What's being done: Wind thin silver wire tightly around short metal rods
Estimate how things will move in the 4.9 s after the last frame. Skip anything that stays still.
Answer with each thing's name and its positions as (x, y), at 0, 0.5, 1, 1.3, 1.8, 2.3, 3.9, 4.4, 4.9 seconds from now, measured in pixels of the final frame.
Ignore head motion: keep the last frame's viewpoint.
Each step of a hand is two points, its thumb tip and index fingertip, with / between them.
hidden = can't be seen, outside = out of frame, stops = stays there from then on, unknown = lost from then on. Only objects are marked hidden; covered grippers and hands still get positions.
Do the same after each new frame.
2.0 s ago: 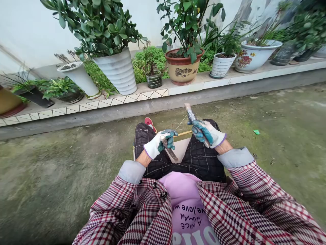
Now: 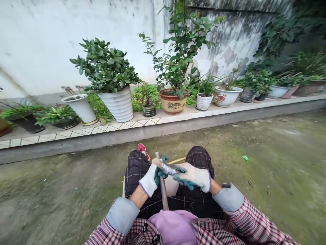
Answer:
short grey-brown rod: (162, 182) (167, 185) (160, 167) (158, 163) (159, 166) (164, 162) (183, 114) (174, 98) (169, 159)
short rod wrapped in a thick coil of silver wire: (172, 170) (177, 183) (182, 160) (182, 157) (182, 156) (187, 155) (172, 151) stops
left hand: (165, 159)/(164, 162) (174, 164)/(174, 169) (166, 158)/(167, 161) (165, 156)/(164, 158) (165, 159)/(164, 160) (171, 163)/(168, 166) (187, 114)/(185, 115) (179, 98)/(178, 101) (177, 154)/(177, 153)
right hand: (174, 178)/(174, 177) (176, 188)/(179, 184) (177, 158)/(176, 158) (177, 154)/(176, 154) (176, 157)/(179, 155) (179, 152)/(181, 149) (204, 150)/(202, 150) (204, 147)/(202, 146) (181, 153)/(175, 153)

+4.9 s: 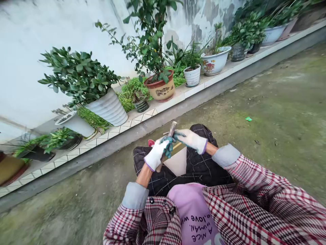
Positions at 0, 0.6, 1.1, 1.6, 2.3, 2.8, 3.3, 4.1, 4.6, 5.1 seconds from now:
short grey-brown rod: (166, 146) (171, 162) (161, 158) (166, 163) (173, 172) (159, 157) (164, 160) (174, 166) (160, 158) (164, 158)
left hand: (171, 139)/(172, 138) (179, 162)/(180, 156) (168, 155)/(168, 153) unknown
right hand: (175, 137)/(170, 138) (180, 149)/(179, 151) (177, 156)/(178, 157) (181, 158)/(179, 160) (180, 157)/(179, 159) (177, 159)/(176, 160) (178, 153)/(178, 155) (179, 152)/(178, 154) (176, 161)/(176, 162) (177, 153)/(176, 155)

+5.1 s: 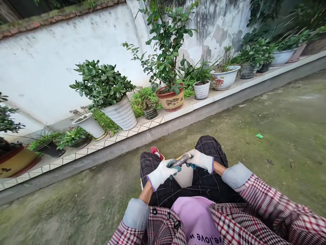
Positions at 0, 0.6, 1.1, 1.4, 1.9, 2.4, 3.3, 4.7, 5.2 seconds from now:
short grey-brown rod: (172, 165) (173, 172) (168, 162) (178, 177) (165, 162) (181, 175) (181, 177) (169, 166) (176, 172)
left hand: (181, 170)/(180, 168) (180, 173)/(180, 169) (174, 162)/(173, 163) (183, 178)/(181, 175) (171, 162)/(170, 160) (186, 177)/(185, 176) (184, 179)/(184, 178) (173, 167)/(174, 166) (183, 173)/(181, 172)
right hand: (186, 162)/(184, 164) (184, 165)/(184, 167) (183, 166)/(183, 169) (186, 166)/(185, 168) (183, 167)/(183, 169) (187, 159)/(186, 162) (187, 162)/(186, 164) (182, 174)/(182, 178) (187, 161)/(186, 163)

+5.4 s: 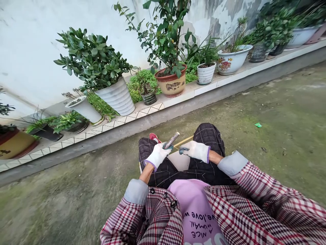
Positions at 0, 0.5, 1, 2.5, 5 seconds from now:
short grey-brown rod: (164, 148) (178, 162) (166, 150) (171, 155) (168, 158)
left hand: (173, 149)/(172, 151) (179, 164)/(179, 164) (173, 150)/(172, 153) (178, 156)/(178, 157) (177, 161)/(175, 162)

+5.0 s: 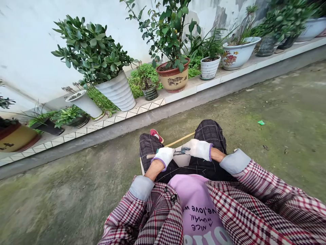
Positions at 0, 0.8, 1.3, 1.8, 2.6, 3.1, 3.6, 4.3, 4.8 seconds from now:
short grey-brown rod: (169, 154) (168, 154) (164, 144) (176, 158) (178, 159) (166, 145) (173, 154) (171, 155) (172, 151)
left hand: (178, 157)/(176, 158) (173, 154)/(174, 156) (172, 144)/(173, 144) (179, 161)/(178, 161) (176, 156)/(177, 155) (175, 146)/(174, 147) (179, 157)/(180, 157) (174, 153)/(174, 154) (180, 154)/(180, 154)
right hand: (184, 152)/(186, 154) (182, 154)/(183, 156) (183, 151)/(182, 153) (185, 151)/(185, 154) (185, 147)/(185, 149) (180, 154)/(182, 157) (186, 147)/(185, 149) (183, 150)/(184, 153) (184, 144)/(186, 147)

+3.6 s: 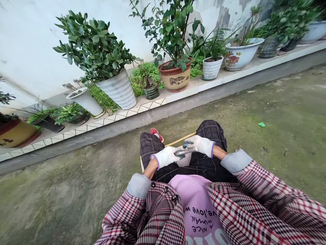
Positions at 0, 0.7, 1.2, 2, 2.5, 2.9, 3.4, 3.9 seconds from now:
short grey-brown rod: (174, 154) (172, 155) (173, 150) (176, 156) (169, 148) (169, 148) (169, 148) (173, 152)
left hand: (180, 157)/(180, 156) (174, 153)/(175, 153) (181, 154)/(181, 153) (180, 158)/(179, 157) (173, 148)/(173, 150) unknown
right hand: (187, 147)/(186, 149) (184, 150)/(185, 153) (185, 144)/(187, 147) (187, 146)/(186, 148) (181, 156)/(181, 158) (186, 148)/(185, 151) (182, 155)/(183, 157) (187, 147)/(185, 150)

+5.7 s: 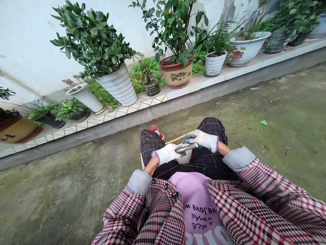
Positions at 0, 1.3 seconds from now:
left hand: (183, 153)/(183, 152) (178, 150)/(177, 147)
right hand: (187, 143)/(185, 144) (191, 134)/(189, 136)

